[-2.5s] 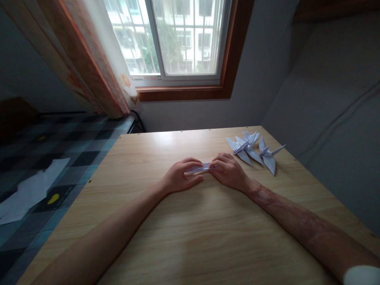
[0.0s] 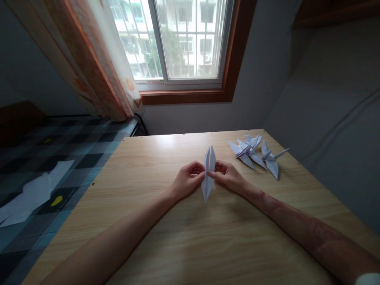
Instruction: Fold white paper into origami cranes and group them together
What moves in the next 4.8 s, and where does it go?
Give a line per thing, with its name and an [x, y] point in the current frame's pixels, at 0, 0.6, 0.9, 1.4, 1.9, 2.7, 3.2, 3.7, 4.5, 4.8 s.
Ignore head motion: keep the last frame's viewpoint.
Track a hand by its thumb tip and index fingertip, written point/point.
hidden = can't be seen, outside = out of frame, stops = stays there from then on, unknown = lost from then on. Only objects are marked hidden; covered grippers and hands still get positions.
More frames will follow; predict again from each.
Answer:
left hand: [209, 172]/[205, 172] [207, 170]/[204, 163] [207, 170]/[209, 173] [209, 172]/[210, 172] [205, 176]/[207, 176] [203, 181]/[203, 178] [197, 178]/[206, 179] [204, 182]/[204, 183] stops
right hand: [208, 174]/[206, 171] [210, 170]/[211, 174] [208, 174]/[207, 172] [208, 176]/[210, 173] [210, 173]/[212, 163] [212, 183]/[210, 185] [212, 179]/[209, 176] [212, 176]/[213, 177] stops

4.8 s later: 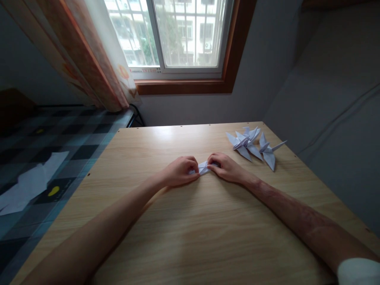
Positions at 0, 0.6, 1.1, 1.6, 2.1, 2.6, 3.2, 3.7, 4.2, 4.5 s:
left hand: [200, 176]/[198, 176] [199, 173]/[198, 176] [198, 175]/[195, 176] [200, 173]/[197, 177] [199, 172]/[194, 176] [198, 173]/[192, 178] [197, 173]/[199, 169] [197, 175]/[207, 175] stops
right hand: [209, 167]/[209, 168] [209, 167]/[209, 168] [209, 166]/[209, 168] [209, 166]/[208, 168] [208, 167]/[208, 168] [208, 167]/[208, 168] [208, 168]/[209, 168] [209, 167]/[209, 167] [216, 166]/[214, 166] [220, 166]/[215, 164]

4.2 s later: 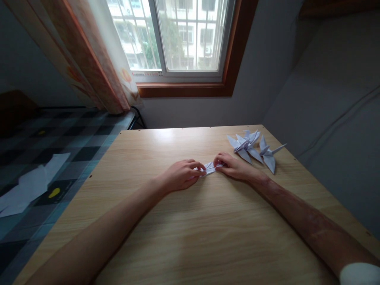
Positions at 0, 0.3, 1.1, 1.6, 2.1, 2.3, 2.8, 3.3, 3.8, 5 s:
partly folded white paper crane: [208, 169] [208, 169] [205, 174] [205, 176] [203, 178] [202, 177] [202, 177] [203, 174] [205, 173] [206, 175]
right hand: [217, 168]/[215, 168] [221, 168]/[216, 167] [213, 175]/[207, 171] [212, 180]/[206, 174] [212, 175]/[209, 174] [211, 174]/[210, 175] [212, 173]/[208, 172] [211, 175]/[210, 174] [211, 177]/[208, 172] [213, 169]/[209, 171]

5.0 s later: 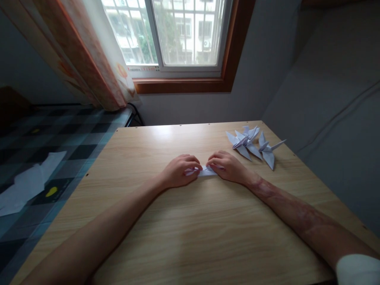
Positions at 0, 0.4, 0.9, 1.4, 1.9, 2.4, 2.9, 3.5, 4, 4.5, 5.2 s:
left hand: [199, 172]/[203, 172] [198, 175]/[202, 172] [199, 169]/[198, 169] [201, 174]/[204, 173] [200, 174]/[204, 174] [202, 178]/[203, 176] [201, 179]/[204, 175] [202, 181]/[204, 175] [200, 181]/[206, 176] [197, 175]/[205, 172] [191, 179]/[199, 168]
right hand: [211, 166]/[207, 168] [210, 172]/[207, 172] [209, 176]/[208, 176] [208, 175]/[203, 171] [207, 174]/[207, 173] [206, 172]/[208, 173] [210, 168]/[207, 168] [210, 168]/[213, 170] [212, 169]/[211, 163] [210, 170]/[210, 162] [209, 171]/[202, 168]

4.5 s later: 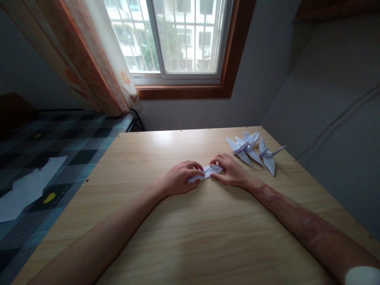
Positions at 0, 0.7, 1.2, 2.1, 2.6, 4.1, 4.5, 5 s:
left hand: [198, 181]/[206, 178] [193, 185]/[201, 174] [197, 180]/[202, 178] [198, 174]/[202, 171] [202, 175]/[201, 176] [206, 170]/[203, 172] [205, 172]/[201, 169] [205, 170]/[200, 159]
right hand: [211, 176]/[211, 168] [211, 177]/[204, 174] [209, 177]/[204, 177] [207, 173]/[204, 169] [207, 173]/[209, 174] [204, 171]/[205, 168] [205, 171]/[211, 167] [204, 171]/[205, 164]

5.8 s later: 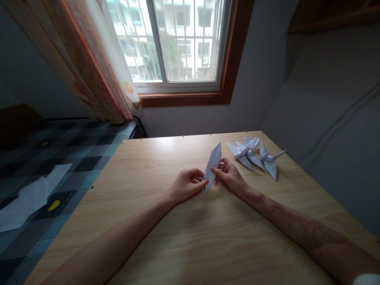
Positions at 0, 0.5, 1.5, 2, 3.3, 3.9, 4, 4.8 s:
partly folded white paper crane: [212, 168] [214, 166] [217, 162] [219, 162] [216, 163] [220, 166] [221, 165] [224, 164]
left hand: [212, 181]/[207, 183] [210, 177]/[207, 178] [207, 176]/[204, 172] [203, 174]/[202, 174] [208, 176]/[208, 175] stops
right hand: [212, 169]/[216, 167] [213, 168]/[215, 164] [217, 163]/[219, 161] [216, 164]/[213, 167] [215, 167]/[217, 163] [214, 167]/[216, 168] [215, 166]/[217, 167] [219, 162]/[221, 166]

